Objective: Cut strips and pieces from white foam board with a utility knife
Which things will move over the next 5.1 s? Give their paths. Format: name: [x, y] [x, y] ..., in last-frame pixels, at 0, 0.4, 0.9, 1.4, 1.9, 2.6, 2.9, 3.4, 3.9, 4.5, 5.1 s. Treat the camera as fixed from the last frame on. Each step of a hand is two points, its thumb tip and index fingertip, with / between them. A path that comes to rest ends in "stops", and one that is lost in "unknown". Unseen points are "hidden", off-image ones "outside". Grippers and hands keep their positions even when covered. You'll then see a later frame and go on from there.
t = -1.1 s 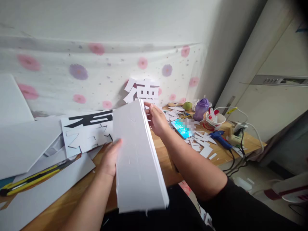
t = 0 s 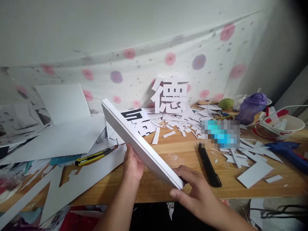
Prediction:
white foam board panel: [140, 146] [134, 143] [142, 165] [145, 164] [151, 161] [152, 166] [155, 168] [155, 167] [159, 171] [152, 173] [155, 164]
black utility knife: [209, 166] [209, 166] [209, 166] [210, 156] [227, 173] [234, 189] [240, 202] [246, 217] outside [248, 217] [256, 218]
left hand: [130, 140]/[135, 136] [133, 145]/[138, 137] [155, 194]/[159, 182] [160, 176]/[157, 182] [152, 173]/[146, 180] [163, 184]/[155, 190] [165, 188]/[158, 194] [164, 187]/[160, 190] [165, 187]/[178, 179] [193, 193]/[189, 194] [196, 186]/[194, 184]
right hand: [170, 190]/[166, 177] [179, 172]/[172, 161] [181, 164]/[177, 159] [215, 166]/[210, 154] [233, 182]/[220, 172] [245, 205]/[230, 190] [252, 218]/[236, 200] outside/[241, 213] outside/[244, 227] outside/[251, 226] [260, 228]/[248, 226]

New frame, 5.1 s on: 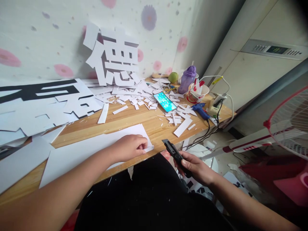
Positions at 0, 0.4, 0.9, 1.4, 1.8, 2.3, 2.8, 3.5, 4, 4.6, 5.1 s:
white foam board panel: [95, 149] [96, 147] [95, 149] [94, 149] [98, 151] [99, 150] [98, 151] [99, 149] [100, 150] [108, 147] [112, 149]
black utility knife: [177, 157] [171, 151] [170, 152] [170, 152] [176, 161] [180, 163] [174, 159] [173, 157] [175, 167] [173, 170] [171, 169]
left hand: [143, 153]/[142, 152] [144, 153]/[141, 152] [140, 153]/[141, 151] [131, 159]/[127, 162] [135, 163]/[134, 158] [132, 163]/[139, 160] [132, 165]/[139, 162] [129, 171]/[138, 166] [130, 165]/[139, 162] [134, 162]/[148, 157] [130, 159]/[150, 157]
right hand: [180, 161]/[175, 163] [175, 154]/[181, 162] [176, 154]/[181, 162] [176, 155]/[179, 161] [178, 164]/[183, 170] [186, 166]/[183, 168] [180, 163]/[178, 165] [180, 160]/[176, 159] [178, 170]/[176, 171] [175, 181]/[167, 164] [176, 179]/[168, 162]

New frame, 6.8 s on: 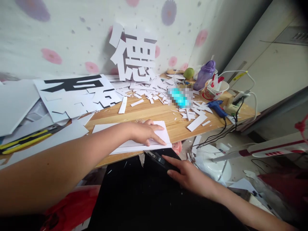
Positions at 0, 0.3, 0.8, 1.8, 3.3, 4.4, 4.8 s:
white foam board panel: [131, 137] [130, 139] [131, 139] [127, 149] [129, 146] [124, 142] [124, 142]
black utility knife: [161, 161] [150, 162] [129, 164] [173, 154] [129, 185] [122, 182] [150, 158]
long narrow white foam strip: hidden hidden hidden [139, 149] [141, 148] [131, 127] [105, 112]
left hand: [147, 145]/[164, 145] [147, 146]/[164, 146] [146, 146]/[163, 146] [157, 134]/[161, 126] [158, 135]/[162, 130] [141, 103]/[144, 103] [112, 103]/[115, 101]
right hand: [168, 172]/[161, 156] [156, 172]/[148, 156] [137, 175]/[131, 165] [180, 164]/[173, 151] [145, 190]/[132, 179] [138, 189]/[123, 178] [158, 167]/[146, 153]

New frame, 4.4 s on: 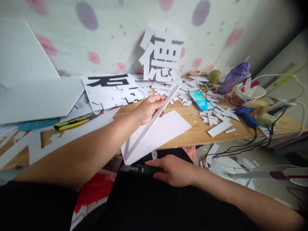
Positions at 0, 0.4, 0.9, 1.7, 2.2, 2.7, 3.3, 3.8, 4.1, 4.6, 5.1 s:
white foam board panel: [156, 135] [156, 135] [151, 127] [141, 113] [145, 115] [164, 120] [145, 104] [140, 97] [140, 95] [138, 90] [140, 94]
black utility knife: [142, 169] [168, 154] [203, 124] [204, 110] [198, 112] [185, 98] [154, 100] [151, 100] [151, 100] [151, 100] [152, 103]
long narrow white foam strip: [152, 123] [129, 107] [122, 111] [122, 111] [122, 111] hidden hidden hidden hidden hidden hidden
left hand: [166, 101]/[168, 102] [137, 99]/[140, 98] unknown
right hand: [156, 179]/[143, 167] [176, 164]/[164, 149] [198, 126]/[200, 127] [194, 117]/[195, 115] [188, 118]/[190, 118] [185, 102]/[180, 101] [153, 101]/[157, 106] [151, 101]/[155, 106] [150, 101]/[153, 105] [151, 101]/[153, 105] [153, 104]/[153, 107]

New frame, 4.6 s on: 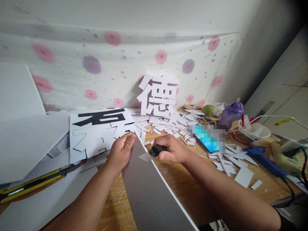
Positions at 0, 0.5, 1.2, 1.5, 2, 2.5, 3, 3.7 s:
black utility knife: [156, 151] [157, 156] [155, 151] [155, 152] [154, 150] [155, 147] [155, 145] [152, 143]
right hand: [158, 159]/[157, 154] [161, 165]/[158, 158] [158, 160]/[157, 156] [159, 160]/[159, 155] [157, 158]/[158, 154] [157, 154]/[161, 151] [155, 151]/[159, 149] [151, 148]/[157, 147]

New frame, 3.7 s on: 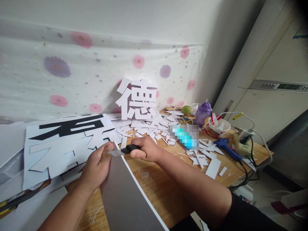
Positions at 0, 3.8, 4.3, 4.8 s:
white foam board panel: [128, 196] hidden [111, 217] [139, 219]
black utility knife: [129, 150] [157, 131] [178, 140] [194, 158]
right hand: [126, 155]/[136, 153] [153, 133]/[161, 136] [169, 140]/[169, 140] [182, 164]/[184, 163]

